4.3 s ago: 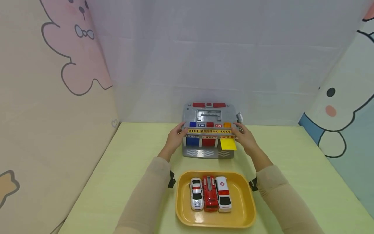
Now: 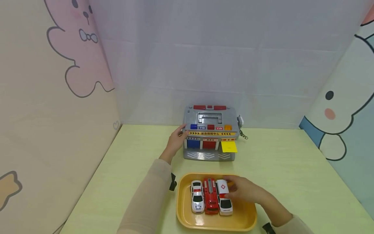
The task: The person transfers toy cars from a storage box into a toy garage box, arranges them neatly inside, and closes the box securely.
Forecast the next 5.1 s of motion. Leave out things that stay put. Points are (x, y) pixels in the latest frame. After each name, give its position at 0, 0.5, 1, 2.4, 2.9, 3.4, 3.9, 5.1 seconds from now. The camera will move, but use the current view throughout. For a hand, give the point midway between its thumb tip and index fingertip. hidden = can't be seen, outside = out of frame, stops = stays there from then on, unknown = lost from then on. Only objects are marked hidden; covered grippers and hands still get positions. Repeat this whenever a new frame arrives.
white toy ambulance: (224, 197) (225, 197) (225, 198) (226, 195) (226, 195) (228, 196) (231, 191) (236, 179)
right hand: (222, 188) (223, 191) (222, 193) (224, 189) (224, 189) (225, 189) (228, 184) (236, 171)

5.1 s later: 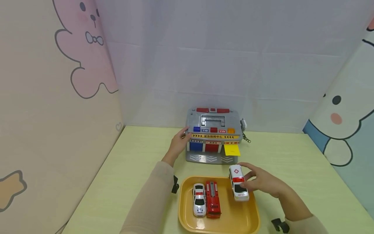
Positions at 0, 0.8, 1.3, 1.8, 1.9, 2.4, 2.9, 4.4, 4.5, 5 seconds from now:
white toy ambulance: (238, 183) (244, 176) (247, 174) (249, 171) (249, 171) (249, 168) (247, 166) (234, 166) stops
right hand: (238, 175) (244, 169) (247, 166) (249, 164) (250, 164) (250, 162) (248, 160) (235, 158) stops

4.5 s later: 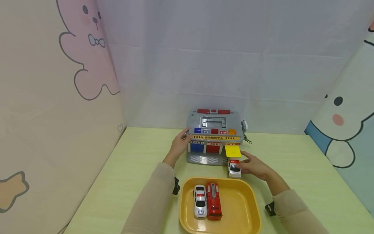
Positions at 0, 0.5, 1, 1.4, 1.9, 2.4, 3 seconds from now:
white toy ambulance: (234, 167) (232, 167) (231, 165) (231, 163) (231, 162) (230, 160) (229, 158)

